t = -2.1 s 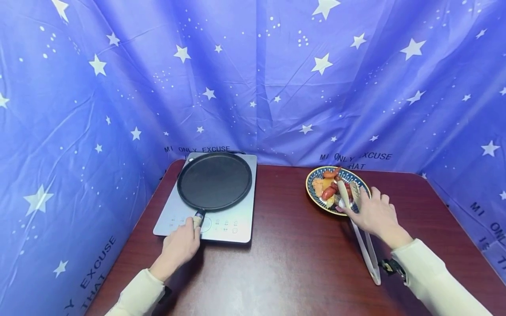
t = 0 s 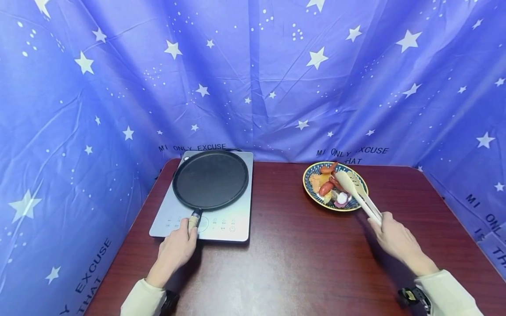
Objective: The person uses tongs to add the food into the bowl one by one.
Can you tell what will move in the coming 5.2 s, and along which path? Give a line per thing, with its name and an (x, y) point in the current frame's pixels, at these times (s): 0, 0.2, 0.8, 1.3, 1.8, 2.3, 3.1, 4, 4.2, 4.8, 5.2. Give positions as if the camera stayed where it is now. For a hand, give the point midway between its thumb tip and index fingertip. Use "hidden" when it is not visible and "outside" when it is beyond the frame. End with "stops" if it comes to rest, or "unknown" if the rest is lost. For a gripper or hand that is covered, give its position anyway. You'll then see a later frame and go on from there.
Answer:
cream kitchen tongs: (367, 205) (368, 203) (373, 202) (375, 201) (377, 202) (376, 200) (377, 200) (372, 199) (372, 198) (363, 191) (350, 187)
reddish-brown chicken drumstick: (334, 182) (334, 182) (334, 182) (334, 182) (340, 182) (342, 181) (340, 177) (336, 176) (336, 175) (329, 167) (315, 163)
right hand: (385, 222) (388, 220) (396, 216) (398, 211) (401, 215) (398, 214) (396, 214) (391, 213) (390, 211) (382, 205) (372, 202)

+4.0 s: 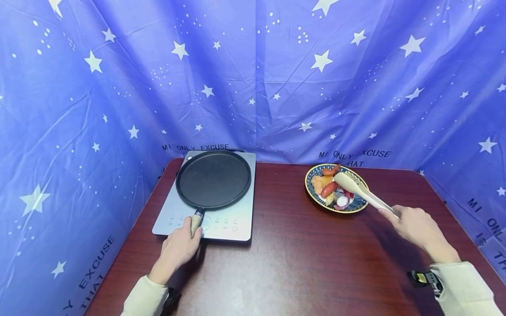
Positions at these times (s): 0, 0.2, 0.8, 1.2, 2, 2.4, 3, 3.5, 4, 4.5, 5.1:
cream kitchen tongs: (375, 200) (374, 199) (366, 193) (353, 188) (309, 180) (284, 181) (260, 185) (251, 186) (242, 186) (238, 185) (232, 182)
reddish-brown chicken drumstick: (339, 176) (340, 176) (332, 168) (319, 163) (275, 159) (251, 163) (228, 169) (221, 175) (214, 177) (212, 177) (207, 174)
right hand: (392, 215) (392, 213) (384, 207) (374, 204) (330, 195) (305, 196) (280, 197) (270, 198) (261, 196) (256, 195) (250, 192)

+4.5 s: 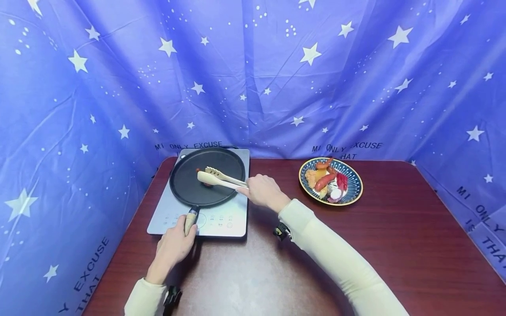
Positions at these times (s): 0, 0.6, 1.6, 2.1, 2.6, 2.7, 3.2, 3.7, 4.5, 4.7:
cream kitchen tongs: (231, 182) (225, 179) (219, 177) (217, 176) (215, 175) (215, 175) (213, 174) (217, 172) (243, 175) (259, 175)
reddish-brown chicken drumstick: (204, 175) (200, 172) (196, 169) (193, 169) (192, 168) (192, 168) (190, 167) (195, 168) (208, 164) (208, 164)
right hand: (250, 192) (244, 188) (236, 186) (234, 186) (232, 185) (231, 185) (229, 184) (234, 183) (262, 185) (278, 185)

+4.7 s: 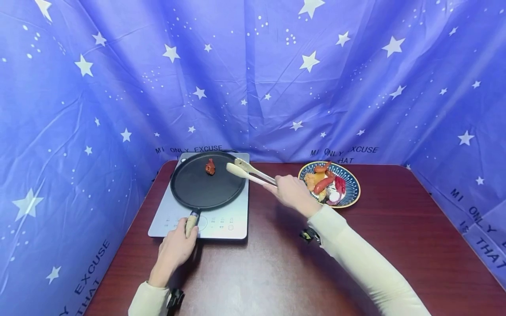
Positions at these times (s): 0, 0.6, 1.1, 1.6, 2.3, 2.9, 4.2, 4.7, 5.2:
cream kitchen tongs: (260, 177) (302, 180) (325, 182) (333, 188) (329, 187) (330, 187) (338, 186) (332, 186) (316, 182)
golden breaded chicken piece: (309, 180) (309, 180) (309, 180) (309, 180) (309, 180) (309, 180) (311, 174) (305, 172) (290, 170)
right hand: (278, 187) (321, 190) (348, 192) (354, 199) (349, 199) (349, 199) (354, 199) (347, 198) (332, 196)

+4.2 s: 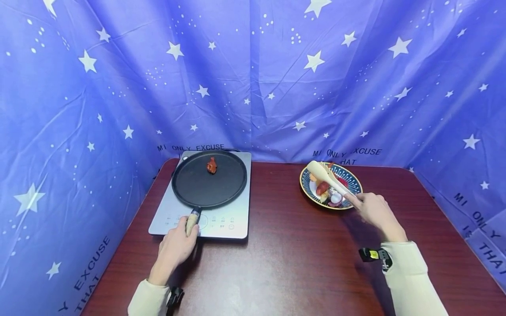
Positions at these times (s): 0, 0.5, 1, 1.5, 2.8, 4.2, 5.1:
cream kitchen tongs: (341, 188) (335, 187) (318, 183) (302, 178) (265, 182) (257, 184) (251, 181)
golden breaded chicken piece: (314, 175) (308, 173) (292, 171) (275, 166) (240, 177) (234, 180) (230, 176)
right hand: (356, 201) (350, 199) (334, 197) (319, 193) (283, 195) (273, 194) (267, 190)

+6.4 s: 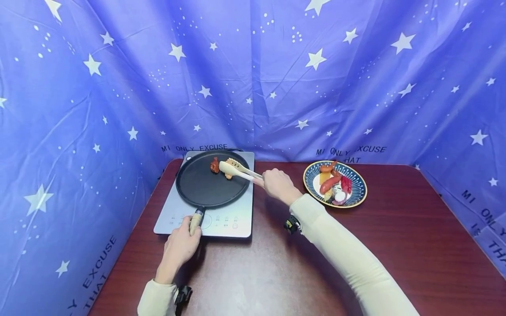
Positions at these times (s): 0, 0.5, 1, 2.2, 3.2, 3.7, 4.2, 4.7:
cream kitchen tongs: (249, 175) (248, 173) (246, 170) (243, 166) (240, 165) (239, 160) (264, 157) (302, 162)
golden breaded chicken piece: (229, 170) (228, 169) (228, 167) (226, 163) (223, 161) (218, 162) stops
right hand: (266, 183) (265, 181) (263, 178) (259, 174) (255, 173) (256, 170) (282, 168) (319, 174)

